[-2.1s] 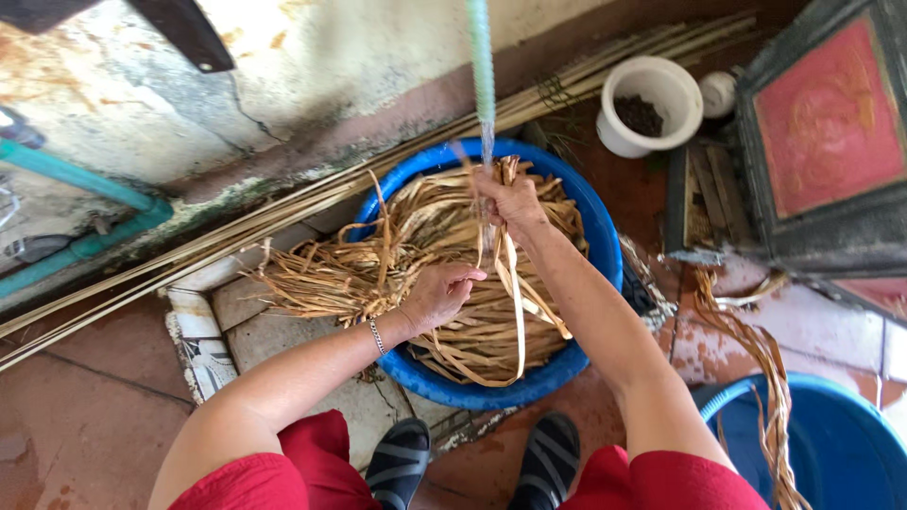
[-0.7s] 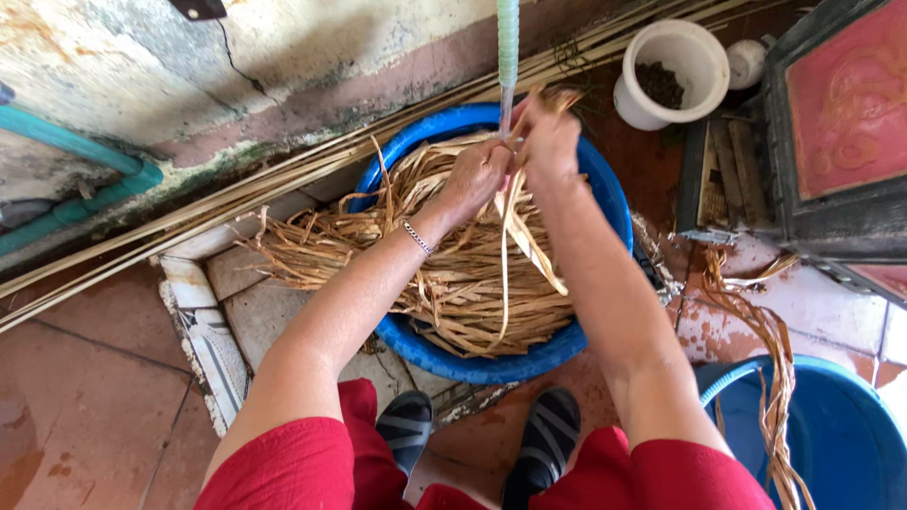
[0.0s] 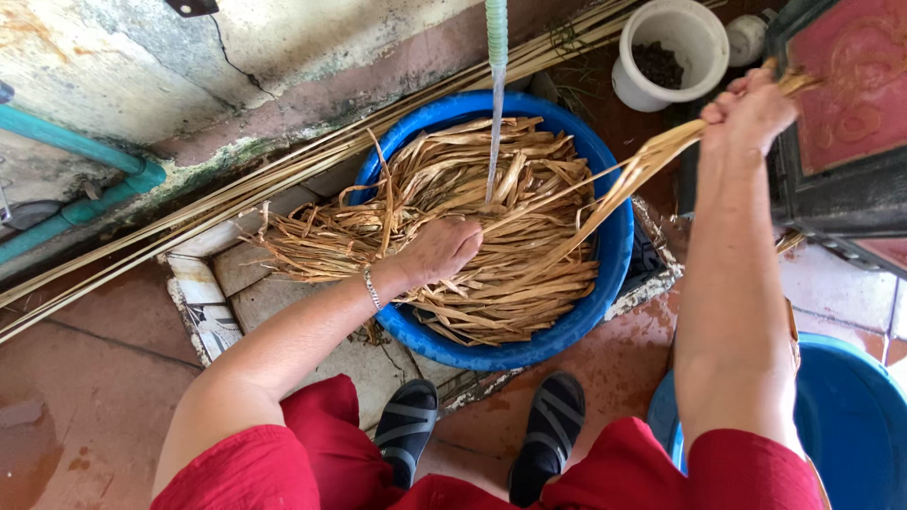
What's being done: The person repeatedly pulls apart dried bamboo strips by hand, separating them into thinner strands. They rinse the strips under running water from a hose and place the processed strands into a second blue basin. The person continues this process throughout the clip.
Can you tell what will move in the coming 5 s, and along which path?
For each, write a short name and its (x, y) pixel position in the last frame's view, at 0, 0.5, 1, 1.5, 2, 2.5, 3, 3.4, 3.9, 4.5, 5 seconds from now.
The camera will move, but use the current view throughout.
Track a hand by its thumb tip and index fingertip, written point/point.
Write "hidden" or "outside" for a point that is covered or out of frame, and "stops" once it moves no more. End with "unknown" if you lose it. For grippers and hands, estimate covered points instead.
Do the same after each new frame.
bundle of dried tan strips: (641, 163) (698, 249) (676, 263) (546, 229) (520, 193) (519, 191) (546, 156) (614, 167) (686, 222) (710, 257) (677, 266)
left hand: (481, 237)/(466, 247) (459, 253)/(471, 255) (499, 261)/(494, 258) (492, 200)/(495, 189) (481, 130)/(491, 139) (492, 116)/(504, 137) (527, 172)/(517, 189) (527, 220)/(513, 237) (489, 294)/(477, 299) (495, 230)/(501, 231) (499, 227)/(492, 231)
right hand: (771, 64)/(755, 70) (731, 138)/(727, 150) (633, 186)/(644, 182) (518, 130)/(512, 142) (478, 112)/(481, 116) (497, 90)/(493, 100) (622, 58)/(589, 70) (732, 69)/(705, 73) (875, 114)/(856, 125) (756, 136)/(749, 163) (649, 190)/(661, 187)

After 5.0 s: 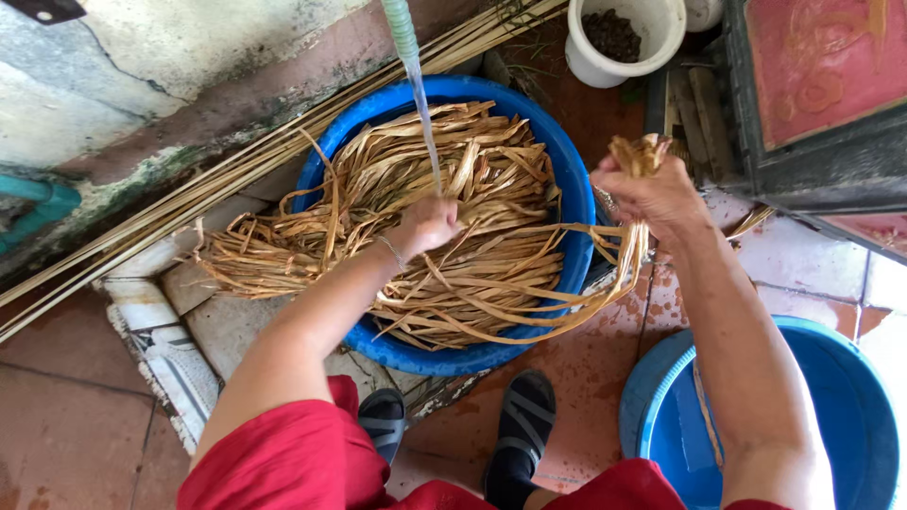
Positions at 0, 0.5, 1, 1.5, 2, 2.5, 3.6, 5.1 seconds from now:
bundle of dried tan strips: (631, 255) (525, 245) (462, 192) (462, 195) (486, 173) (594, 175) (655, 233) (469, 188)
left hand: (455, 220)/(449, 225) (417, 188)/(413, 177) (410, 112)/(425, 120) (432, 105)/(450, 119) (460, 146)/(467, 171) (478, 232)/(475, 242) (453, 278)/(439, 280) (435, 107)/(449, 124)
right hand: (597, 176)/(610, 172) (481, 151)/(477, 163) (411, 98)/(410, 100) (429, 79)/(422, 88) (509, 49)/(492, 59) (711, 53)/(699, 52) (740, 105)/(714, 121) (429, 84)/(421, 94)

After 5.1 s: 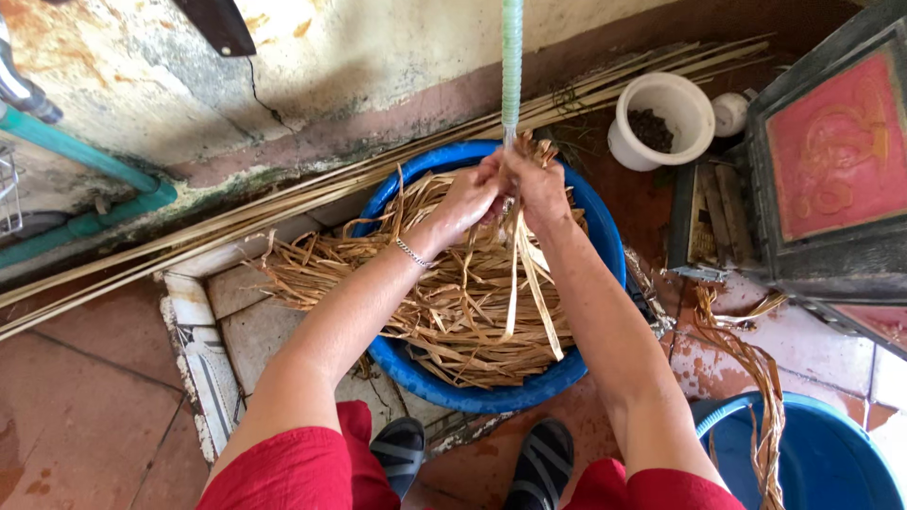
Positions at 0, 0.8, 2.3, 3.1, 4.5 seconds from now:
bundle of dried tan strips: (522, 244) (593, 227) (600, 306) (511, 249) (690, 296)
left hand: (503, 172)/(511, 187) (532, 248)/(519, 266) (490, 244)/(508, 231) (507, 174)/(517, 171) (463, 274)/(479, 261)
right hand: (503, 153)/(493, 160) (659, 139)/(651, 139) (557, 221)/(554, 230) (505, 147)/(501, 150) (752, 190)/(741, 198)

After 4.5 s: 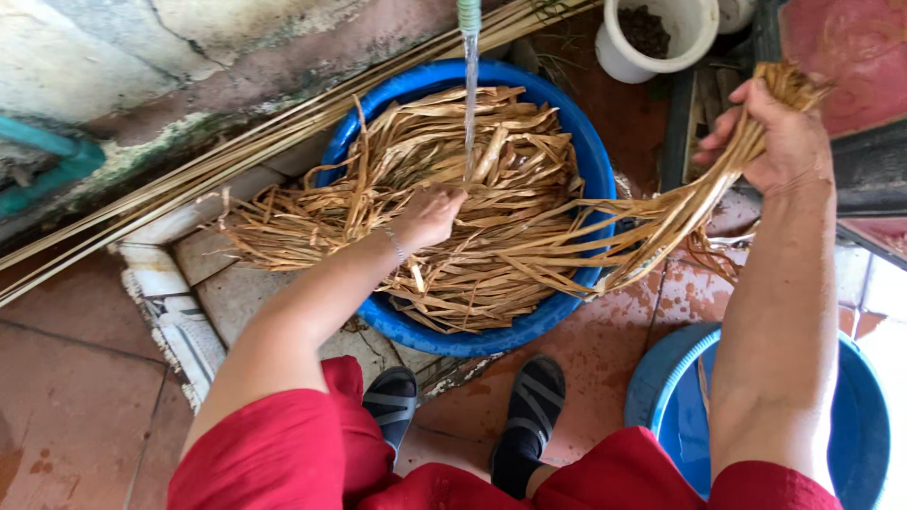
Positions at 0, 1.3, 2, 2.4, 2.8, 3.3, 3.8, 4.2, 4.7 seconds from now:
bundle of dried tan strips: (680, 213) (474, 180) (481, 165) (533, 123) (593, 126) (652, 167) (698, 208) (656, 208) (606, 213)
left hand: (442, 211)/(458, 195) (458, 92)/(466, 106) (476, 83)/(485, 105) (500, 140)/(493, 166) (502, 178)/(502, 199) (487, 224)/(469, 240) (428, 241)/(432, 230) (485, 207)/(487, 207) (482, 206)/(495, 187)
right hand: (753, 85)/(741, 97) (453, 76)/(460, 73) (480, 54)/(468, 64) (585, 15)/(572, 22) (673, 17)/(666, 18) (803, 59)/(803, 48) (814, 85)/(795, 100) (645, 127)/(661, 114) (572, 146)/(577, 158)

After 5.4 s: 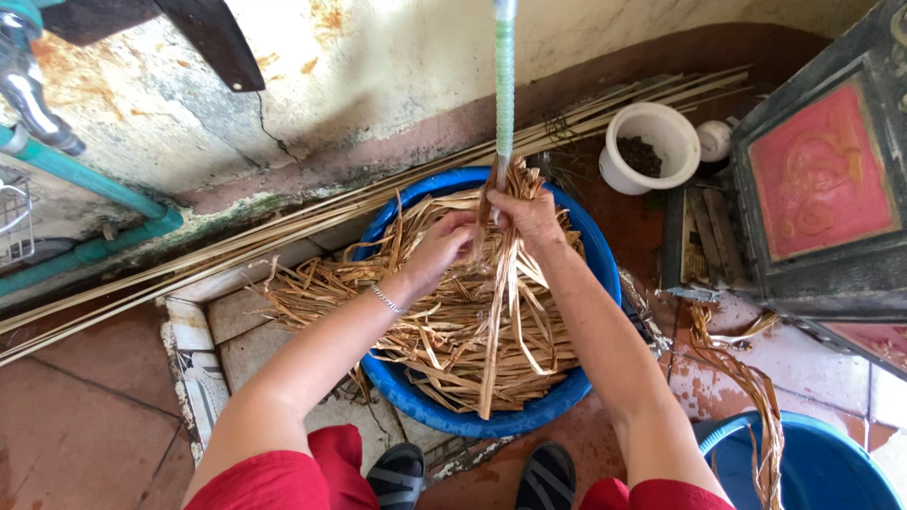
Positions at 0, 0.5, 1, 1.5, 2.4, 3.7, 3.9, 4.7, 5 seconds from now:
bundle of dried tan strips: (507, 269) (509, 272) (512, 259) (510, 254) (658, 276) (533, 315) (505, 293) (502, 269) (502, 274)
left hand: (473, 234)/(481, 227) (512, 211)/(516, 220) (493, 194)/(503, 208) (510, 213)/(508, 242) (458, 317)/(447, 325) (476, 246)/(478, 226) (474, 251)/(472, 241) (479, 231)/(489, 230) (486, 197)/(490, 189)
right hand: (489, 196)/(493, 193) (508, 176)/(510, 180) (503, 174)/(500, 173) (534, 163)/(530, 169) (787, 197)/(776, 201) (493, 240)/(484, 252) (486, 214)/(482, 220) (502, 193)/(502, 190) (496, 204)/(493, 202)

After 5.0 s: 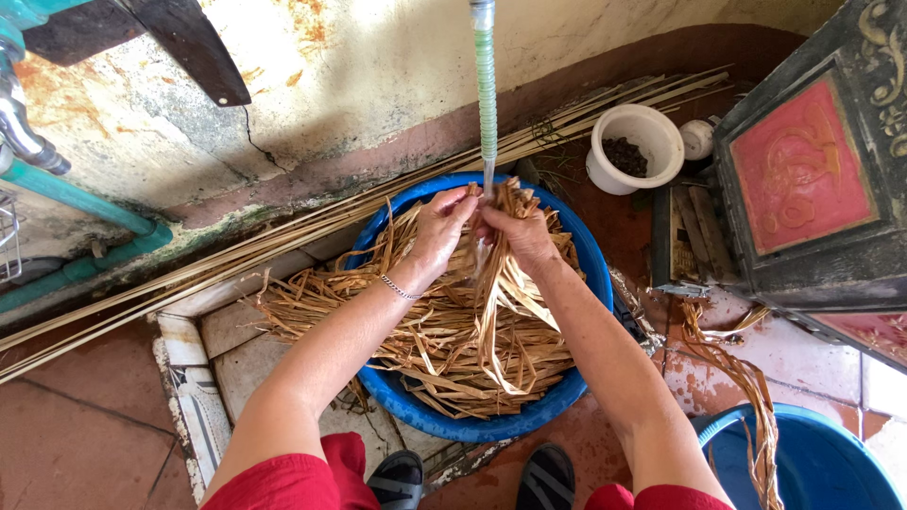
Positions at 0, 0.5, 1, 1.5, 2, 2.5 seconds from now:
bundle of dried tan strips: (493, 276) (497, 268) (495, 269) (486, 255) (562, 233) (643, 261)
left hand: (474, 201)/(478, 193) (486, 203)/(494, 194) (488, 200)/(494, 201) (485, 197)/(494, 204) (506, 253)/(496, 263) (446, 313)/(433, 322)
right hand: (484, 208)/(482, 206) (494, 197)/(494, 189) (495, 192)/(491, 190) (505, 160)/(500, 164) (636, 164)/(630, 164) (773, 188)/(763, 190)

